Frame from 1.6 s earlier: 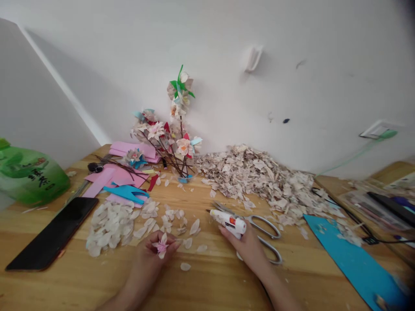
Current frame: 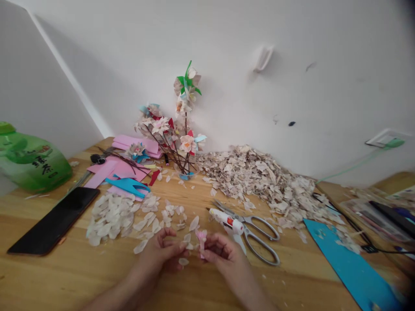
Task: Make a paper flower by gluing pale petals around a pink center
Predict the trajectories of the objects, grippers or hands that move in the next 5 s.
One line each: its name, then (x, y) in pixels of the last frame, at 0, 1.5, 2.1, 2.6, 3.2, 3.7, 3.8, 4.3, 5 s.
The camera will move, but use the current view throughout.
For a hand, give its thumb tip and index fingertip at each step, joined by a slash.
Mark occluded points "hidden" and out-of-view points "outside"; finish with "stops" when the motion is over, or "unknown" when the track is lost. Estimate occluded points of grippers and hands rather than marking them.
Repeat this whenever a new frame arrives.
small paper flower with pink center: (202, 241) (192, 240) (189, 241) (186, 252) (192, 248) (190, 272) (189, 278) (201, 247) (192, 253)
left hand: (188, 241)/(175, 235) (181, 238)/(178, 231) (187, 247)/(172, 232) (188, 256)/(172, 236) (191, 259)/(176, 233) (186, 266)/(172, 238) (186, 272)/(176, 242) (170, 227)/(168, 224) (187, 248)/(181, 263)
right hand: (201, 250)/(202, 246) (193, 250)/(198, 251) (192, 252)/(195, 253) (199, 257)/(190, 263) (189, 260)/(207, 247) (195, 272)/(208, 262) (196, 275)/(207, 265) (197, 257)/(212, 248) (193, 260)/(204, 251)

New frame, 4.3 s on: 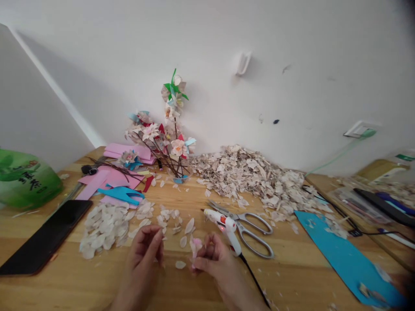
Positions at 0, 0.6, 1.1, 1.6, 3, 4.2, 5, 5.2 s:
small paper flower with pink center: (195, 248) (187, 255) (185, 259) (182, 263) (181, 263) (179, 271) (138, 217) (124, 207)
left hand: (163, 231)/(162, 229) (181, 250)/(177, 266) (176, 245)/(178, 255) unknown
right hand: (191, 258)/(206, 248) (188, 262)/(199, 252) (188, 264)/(197, 258) (192, 263)/(194, 260) (189, 267)/(195, 262) (182, 277)/(192, 255) (192, 259)/(189, 263) (190, 257)/(189, 267)

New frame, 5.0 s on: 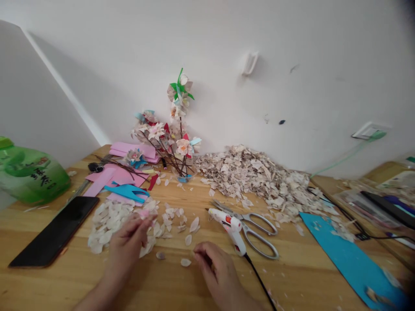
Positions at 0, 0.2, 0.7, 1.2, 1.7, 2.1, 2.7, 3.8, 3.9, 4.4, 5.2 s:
white hot glue gun: (230, 222) (230, 222) (230, 222) (230, 222) (230, 222) (230, 222) (230, 222) (222, 250) stops
small paper flower with pink center: (145, 214) (132, 204) (132, 206) (141, 207) (171, 233) (174, 236) (174, 232) stops
pale petal: hidden hidden hidden (174, 228) (179, 251) (181, 248) (180, 245) (179, 238) stops
left hand: (155, 220)/(150, 240) (134, 209)/(133, 223) (137, 210)/(133, 226) (145, 212)/(145, 224) (178, 241)/(175, 251) (181, 244)/(177, 257) (178, 240)/(170, 257) (180, 235)/(180, 246) (181, 235)/(181, 246) (181, 236)/(180, 248) (179, 237)/(179, 250)
right hand: (198, 257)/(195, 261) (195, 255)/(195, 265) (178, 235)/(169, 232) (178, 230)/(189, 223) (187, 252)/(196, 236) (186, 247)/(197, 236) (239, 269)/(243, 264) (212, 260)/(211, 250) (210, 262)/(210, 257) (209, 262)/(211, 263) (210, 259)/(212, 261)

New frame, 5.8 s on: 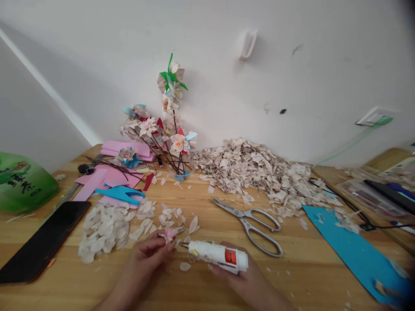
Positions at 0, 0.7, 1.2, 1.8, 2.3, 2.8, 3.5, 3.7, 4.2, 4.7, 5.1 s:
white hot glue gun: (220, 255) (221, 255) (227, 240) (228, 223) stops
small paper flower with pink center: (170, 234) (171, 234) (165, 230) (168, 237) (180, 274) (214, 243) (208, 259) (206, 259) (197, 253) (192, 260) (190, 263)
pale petal: (177, 244) (177, 244) (175, 241) (178, 243) (182, 251) (186, 261) (183, 258) (185, 265) (184, 265) (184, 267) (183, 269)
left hand: (178, 241)/(177, 254) (177, 241)/(179, 253) (173, 240)/(174, 245) (176, 245)/(176, 256) (182, 274)/(189, 279) (183, 263)/(188, 265) (183, 258)/(184, 258) (183, 264)/(185, 265) stops
right hand: (211, 268)/(213, 267) (210, 268)/(214, 268) (218, 248)/(214, 241) (231, 231)/(246, 215) (179, 287)/(176, 252) (203, 244)/(210, 241) (200, 260)/(208, 239) (200, 264)/(206, 249) (196, 267)/(204, 235) (196, 272)/(200, 241) (193, 275)/(196, 243)

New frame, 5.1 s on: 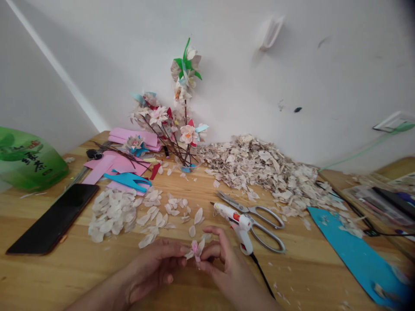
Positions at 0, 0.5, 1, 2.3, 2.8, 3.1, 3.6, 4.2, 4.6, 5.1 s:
small paper flower with pink center: (196, 250) (203, 241) (195, 250) (198, 253) (198, 254) (197, 255) (195, 276) (206, 238) (200, 245) (200, 254)
pale petal: (189, 255) (188, 255) (187, 255) (189, 261) (189, 261) (189, 261) (187, 282) (189, 260) (191, 247) (191, 252)
left hand: (190, 248)/(193, 249) (186, 241)/(190, 243) (194, 261)/(190, 256) (181, 258)/(191, 260) (182, 258)/(192, 261) (192, 267)/(185, 249) (197, 283)/(189, 262) (190, 251)/(194, 246) (194, 253)/(201, 249) (192, 260)/(204, 261)
right hand: (199, 261)/(202, 232) (200, 254)/(207, 232) (192, 267)/(203, 235) (199, 273)/(203, 240) (197, 278)/(202, 243) (196, 277)/(203, 243) (206, 288)/(195, 258) (201, 251)/(217, 236) (199, 253)/(214, 245) (208, 258)/(213, 252)

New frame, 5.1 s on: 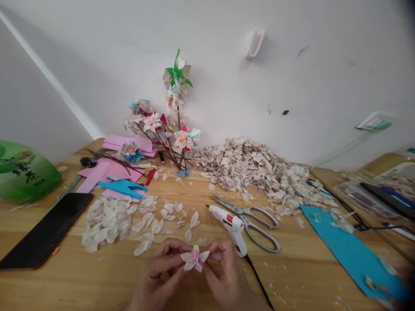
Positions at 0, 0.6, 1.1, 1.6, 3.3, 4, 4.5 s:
small paper flower with pink center: (195, 258) (196, 258) (197, 241) (191, 244) hidden (137, 205) (137, 207)
pale petal: (187, 257) (187, 256) (190, 239) (183, 243) hidden hidden hidden
left hand: (187, 265)/(199, 265) (189, 265)/(198, 262) (192, 261)/(197, 246) (194, 256)/(196, 255) unknown
right hand: (204, 262)/(208, 256) (202, 260)/(205, 254) (201, 248)/(209, 239) (196, 252)/(207, 230) (195, 231)/(180, 220) (186, 230)/(176, 224) (183, 234)/(173, 220)

